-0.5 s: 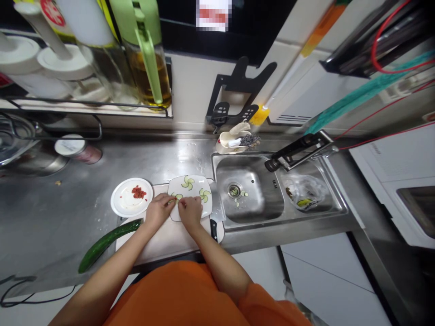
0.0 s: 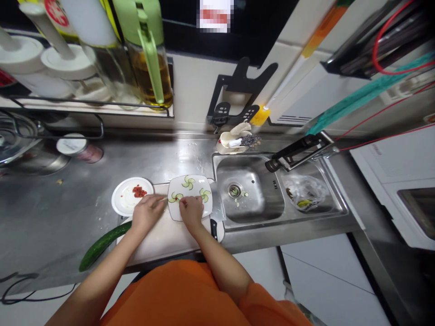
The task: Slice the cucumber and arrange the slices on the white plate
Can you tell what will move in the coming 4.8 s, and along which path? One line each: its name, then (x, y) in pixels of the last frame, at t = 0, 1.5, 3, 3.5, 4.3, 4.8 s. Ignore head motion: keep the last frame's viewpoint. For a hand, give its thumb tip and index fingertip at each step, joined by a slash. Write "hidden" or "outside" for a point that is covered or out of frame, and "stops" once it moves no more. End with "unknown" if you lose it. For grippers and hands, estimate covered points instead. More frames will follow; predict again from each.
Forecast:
left hand: (163, 201)/(163, 198) (186, 183)/(186, 185) (187, 183)/(186, 184) (163, 187)/(164, 186) (132, 193)/(132, 191) (139, 195)/(138, 196)
right hand: (183, 201)/(180, 203) (195, 187)/(193, 186) (193, 187)/(190, 183) (196, 191)/(193, 188) (187, 207)/(183, 203) (192, 210)/(189, 207)

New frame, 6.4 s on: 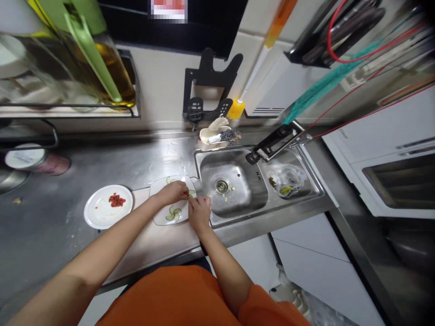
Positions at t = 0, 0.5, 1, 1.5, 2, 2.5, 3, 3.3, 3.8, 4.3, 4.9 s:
left hand: (187, 195)/(187, 196) (187, 194)/(187, 196) (186, 193)/(187, 194) (154, 203)/(156, 202) (107, 202)/(106, 200) (108, 203)/(109, 204) (128, 208)/(130, 207) (170, 215)/(170, 215) (173, 215)/(173, 217) stops
right hand: (191, 202)/(188, 196) (190, 202)/(187, 196) (190, 202)/(187, 196) (192, 203)/(190, 198) (190, 205)/(188, 201) (190, 206)/(188, 203) (190, 209)/(187, 206) (184, 215)/(182, 213) (179, 217)/(176, 216) (177, 217)/(175, 216) (176, 215)/(177, 217)

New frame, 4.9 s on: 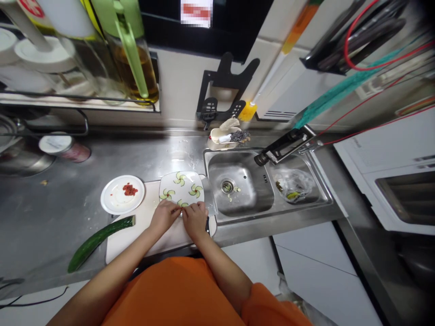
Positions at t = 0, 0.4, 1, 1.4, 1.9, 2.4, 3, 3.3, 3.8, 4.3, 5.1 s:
left hand: (180, 208)/(180, 211) (181, 209)/(181, 211) (181, 208)/(181, 210) (181, 208)/(181, 210) (181, 208)/(181, 211) (181, 209)/(182, 211) (179, 208)/(178, 210) (162, 213)/(162, 213) (167, 210)/(164, 206) (168, 212)/(166, 204) (164, 212)/(160, 205)
right hand: (184, 209)/(184, 211) (193, 206)/(191, 208) (232, 202)/(232, 201) (206, 202)/(205, 204) (186, 213)/(182, 209) (186, 212)/(183, 208) (191, 210)/(188, 207) (203, 209)/(200, 205) (207, 206)/(203, 203) stops

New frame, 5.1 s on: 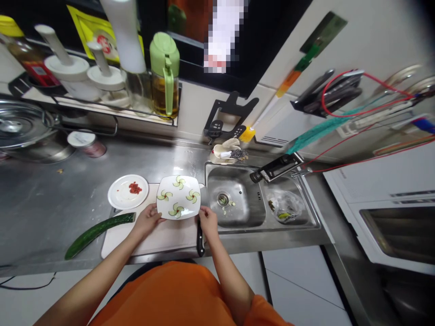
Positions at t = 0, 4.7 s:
left hand: (163, 212)/(161, 205) (149, 230)/(153, 228)

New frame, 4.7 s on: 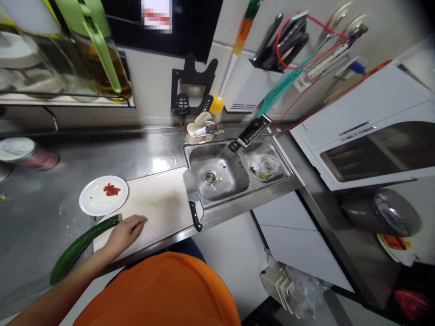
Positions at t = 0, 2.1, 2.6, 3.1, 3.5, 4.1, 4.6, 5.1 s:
plain white square plate: hidden hidden hidden (273, 273) (182, 169) (157, 158) stops
round cucumber slice: hidden hidden hidden (264, 267) (185, 157) (165, 150) (164, 152) (168, 150)
left hand: (143, 224)/(147, 221) (142, 223)/(147, 221) (143, 223)/(147, 220) (150, 222)/(154, 219) (151, 220)/(156, 218) stops

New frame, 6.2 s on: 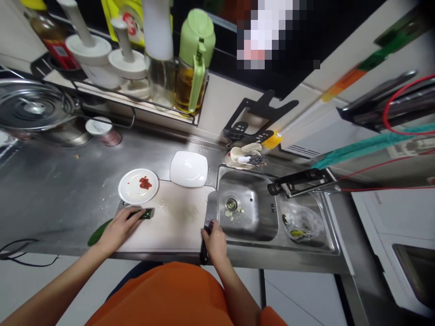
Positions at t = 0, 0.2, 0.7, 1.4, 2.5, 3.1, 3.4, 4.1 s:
long green cucumber: (118, 222) (152, 224) (160, 218) (158, 219) (153, 227) stops
black-handled kitchen knife: (209, 223) (209, 221) (208, 222) (195, 221) (193, 219) (194, 225) (193, 225) (191, 220)
left hand: (142, 220)/(146, 210) (171, 222)/(173, 213) (179, 218)/(180, 208) (174, 218)/(179, 207) (182, 224)/(187, 218) stops
right hand: (206, 229)/(213, 222) (207, 230)/(213, 222) (211, 240)/(211, 228) (201, 240)/(197, 231) (206, 235)/(198, 228) (209, 244)/(200, 239) (209, 242)/(200, 239) (203, 236)/(196, 233)

